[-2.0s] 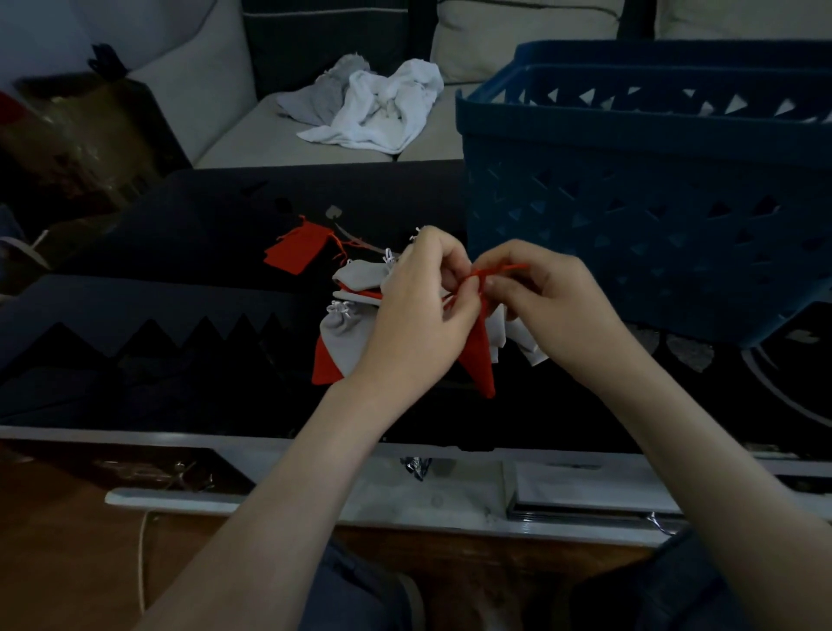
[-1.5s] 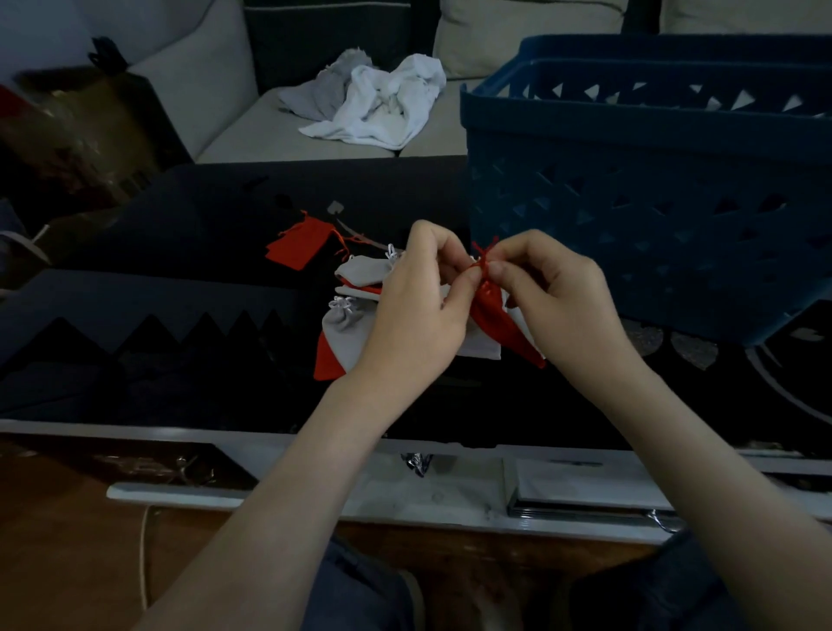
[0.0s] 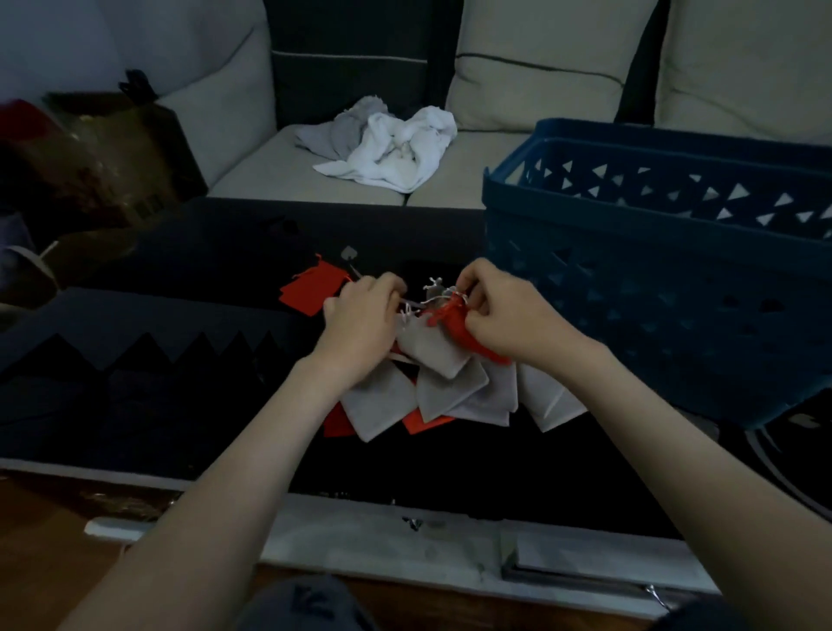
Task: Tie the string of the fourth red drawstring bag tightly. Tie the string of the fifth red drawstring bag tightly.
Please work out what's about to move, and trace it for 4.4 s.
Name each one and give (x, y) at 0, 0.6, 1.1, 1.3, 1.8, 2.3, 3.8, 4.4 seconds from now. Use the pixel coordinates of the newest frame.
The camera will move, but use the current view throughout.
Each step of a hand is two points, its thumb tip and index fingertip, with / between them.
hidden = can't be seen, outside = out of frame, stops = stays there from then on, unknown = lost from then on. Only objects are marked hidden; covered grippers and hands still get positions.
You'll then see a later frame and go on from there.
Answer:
red drawstring bag: (316, 286) (322, 270) (403, 231) (446, 280) (489, 360) (476, 368) (524, 421) (507, 410)
left hand: (390, 288)/(401, 288) (309, 288)/(318, 290) (384, 260)/(396, 250) (427, 247)/(409, 303) (454, 289)/(488, 296) (436, 292)/(468, 302) (497, 327)/(489, 381) (472, 323)/(487, 357)
right hand: (469, 309)/(455, 294) (376, 294)/(375, 300) (387, 232)/(373, 246) (446, 256)/(428, 255) (487, 326)/(468, 326) (528, 310)/(513, 289) (488, 345)/(480, 317) (478, 347)/(508, 288)

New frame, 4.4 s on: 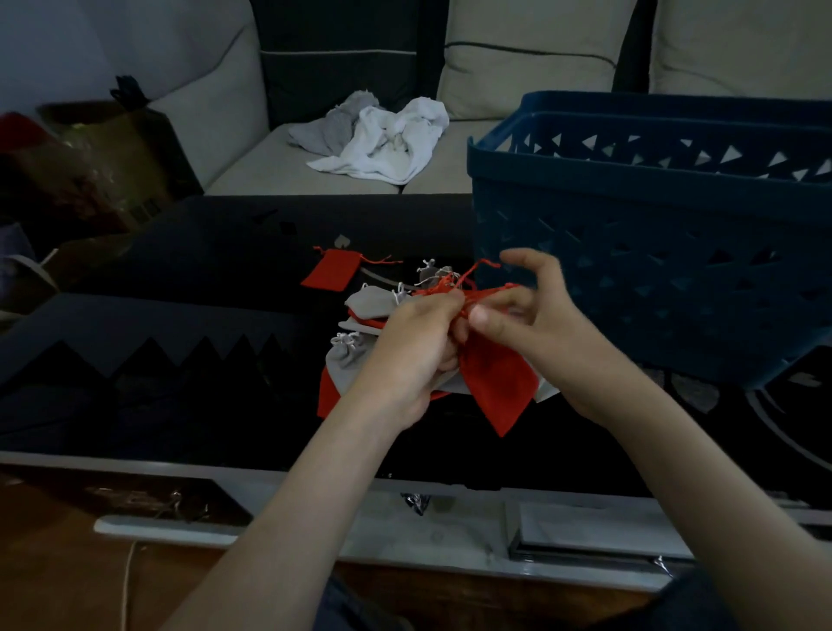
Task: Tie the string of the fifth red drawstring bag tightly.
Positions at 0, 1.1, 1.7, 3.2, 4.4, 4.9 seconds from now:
red drawstring bag: (498, 373) (478, 376) (478, 367) (446, 384) (462, 368) (453, 333)
left hand: (461, 292)/(476, 323) (454, 305)/(453, 301) (472, 300)/(478, 291) (466, 303)/(479, 309) (461, 293)/(467, 312) (451, 296)/(470, 306)
right hand: (465, 311)/(495, 254) (476, 301)/(456, 296) (500, 291)/(490, 303) (473, 317)/(468, 330) (476, 338)/(479, 319) (493, 339)/(497, 358)

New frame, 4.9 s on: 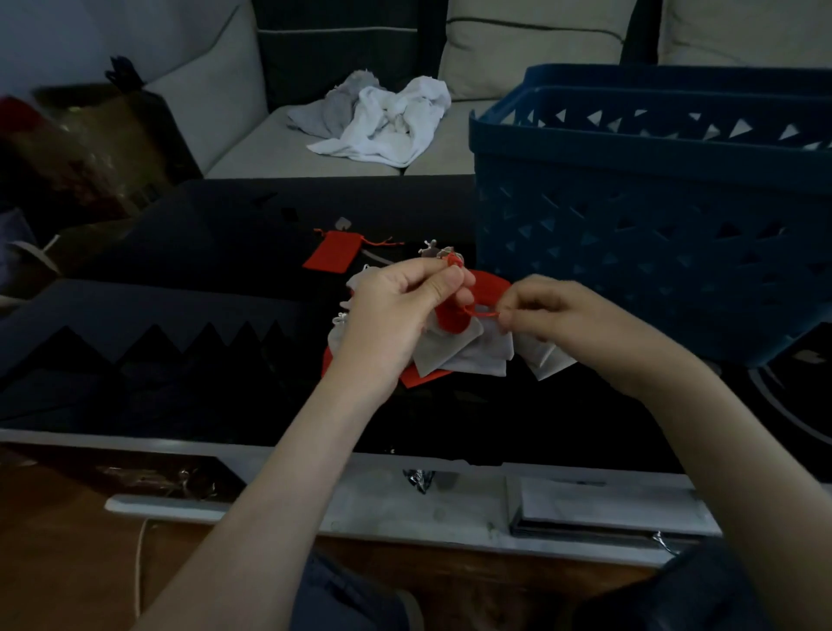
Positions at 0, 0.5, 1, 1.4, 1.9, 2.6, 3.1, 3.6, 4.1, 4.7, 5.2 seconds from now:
red drawstring bag: (454, 310) (468, 312) (462, 299) (475, 307) (472, 316) (488, 320) (470, 348) (485, 365) (504, 384) (481, 362) (466, 350)
left hand: (452, 272)/(471, 282) (463, 269)/(466, 276) (480, 286)/(491, 278) (473, 272)/(483, 288) (469, 269)/(483, 277) (485, 281)/(493, 298) (479, 264)/(496, 278) (477, 269)/(499, 271) (496, 307)/(502, 306) (477, 313)/(477, 300) (468, 295)/(474, 293)
right hand: (495, 316)/(499, 334) (480, 296)/(475, 296) (477, 290)/(477, 274) (481, 282)/(479, 286) (486, 273)/(479, 279) (493, 268)/(493, 282) (482, 286)/(476, 304) (487, 289)/(486, 307) (489, 278)/(472, 320) (477, 305)/(481, 309) (485, 284)/(480, 291)

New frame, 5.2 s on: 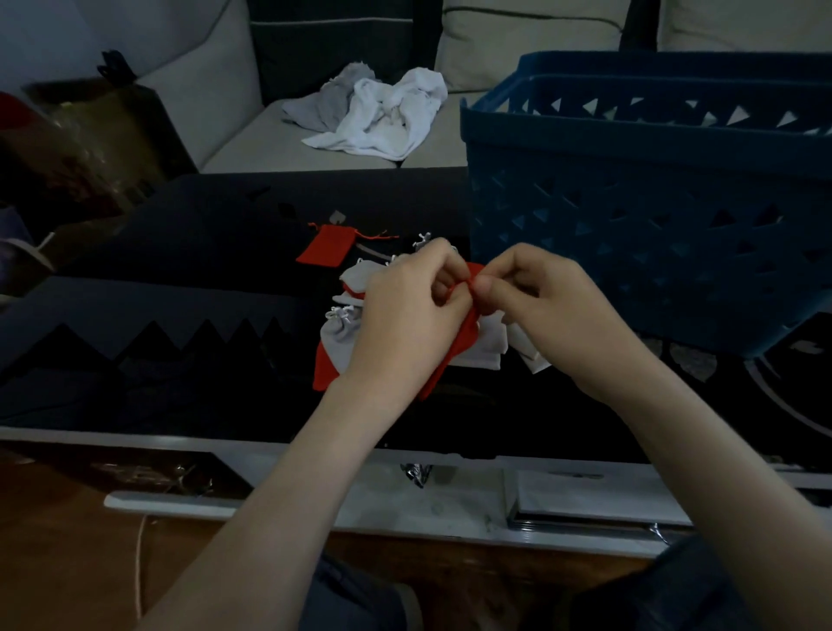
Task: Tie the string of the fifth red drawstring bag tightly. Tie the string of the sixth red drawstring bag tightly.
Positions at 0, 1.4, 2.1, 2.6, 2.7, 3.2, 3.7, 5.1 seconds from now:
red drawstring bag: (456, 342) (471, 330) (443, 270) (384, 267) stops
red drawstring bag: (328, 245) (328, 245) (328, 245) (345, 220) (332, 229) (348, 170) (456, 266) (458, 351)
left hand: (459, 287)/(465, 285) (450, 264)/(445, 282) (456, 222)/(451, 247) (348, 219)/(340, 226) (345, 255)/(325, 245) (334, 189)/(332, 200) (424, 214)/(429, 270) (401, 242)/(429, 275)
right hand: (477, 275)/(472, 283) (489, 269)/(483, 278) (467, 209)/(457, 216) (385, 202)/(375, 199) (373, 218)/(364, 215) (357, 191)/(358, 219) (456, 243)/(440, 237) (512, 234)/(495, 249)

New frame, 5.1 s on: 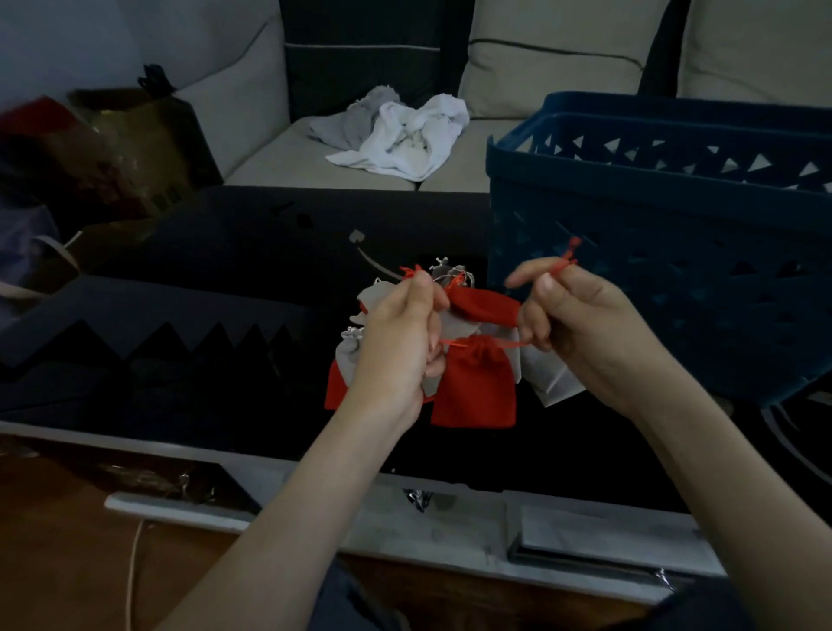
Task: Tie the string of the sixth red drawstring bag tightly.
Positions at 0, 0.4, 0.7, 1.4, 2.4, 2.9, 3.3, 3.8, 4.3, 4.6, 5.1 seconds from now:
red drawstring bag: (474, 384) (495, 394) (501, 404) (489, 401) (468, 410) (479, 362) (498, 321) (486, 333) (481, 341) (481, 342) (484, 349)
left hand: (424, 271)/(449, 306) (486, 274)/(520, 360) (505, 303)/(524, 346) (462, 310)/(478, 347) (476, 308)/(480, 315) (455, 299)/(464, 302) (414, 308)/(427, 320) (454, 288)/(468, 295) (468, 309)/(481, 306) (475, 298)/(479, 303) (472, 298)/(492, 324)
right hand: (533, 271)/(516, 285) (474, 328)/(484, 329) (479, 338)/(473, 306) (474, 321)/(472, 308) (482, 329)/(462, 308) (510, 294)/(491, 299) (567, 265)/(576, 257) (475, 322)/(466, 318) (479, 321)/(471, 329) (470, 318)/(477, 319) (480, 312)/(473, 302)

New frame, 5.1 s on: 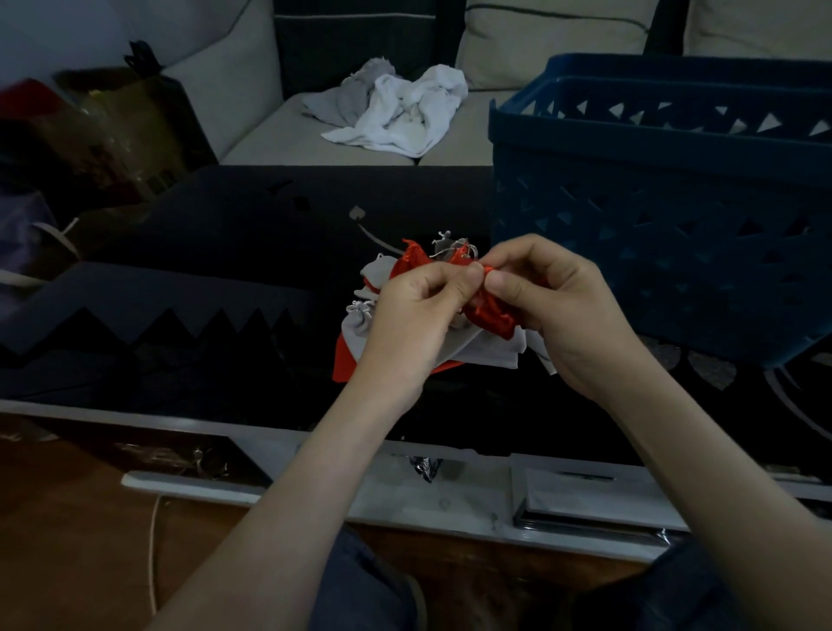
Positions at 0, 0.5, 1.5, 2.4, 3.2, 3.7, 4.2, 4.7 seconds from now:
red drawstring bag: (491, 312) (493, 351) (485, 339) (502, 337) (498, 339) (487, 368) (471, 365) (474, 357)
left hand: (477, 264)/(498, 290) (496, 283)/(496, 298) (483, 291)/(498, 296) (504, 296)/(497, 295) (486, 286)/(493, 304) (481, 285)/(490, 292) (475, 268)/(488, 293) (480, 274)/(491, 286)
right hand: (487, 276)/(479, 267) (518, 242)/(507, 255) (519, 275)/(524, 311) (493, 304)/(483, 278) (495, 283)/(495, 289) (481, 294)/(476, 295) (476, 305)/(467, 312) (475, 298)/(480, 305)

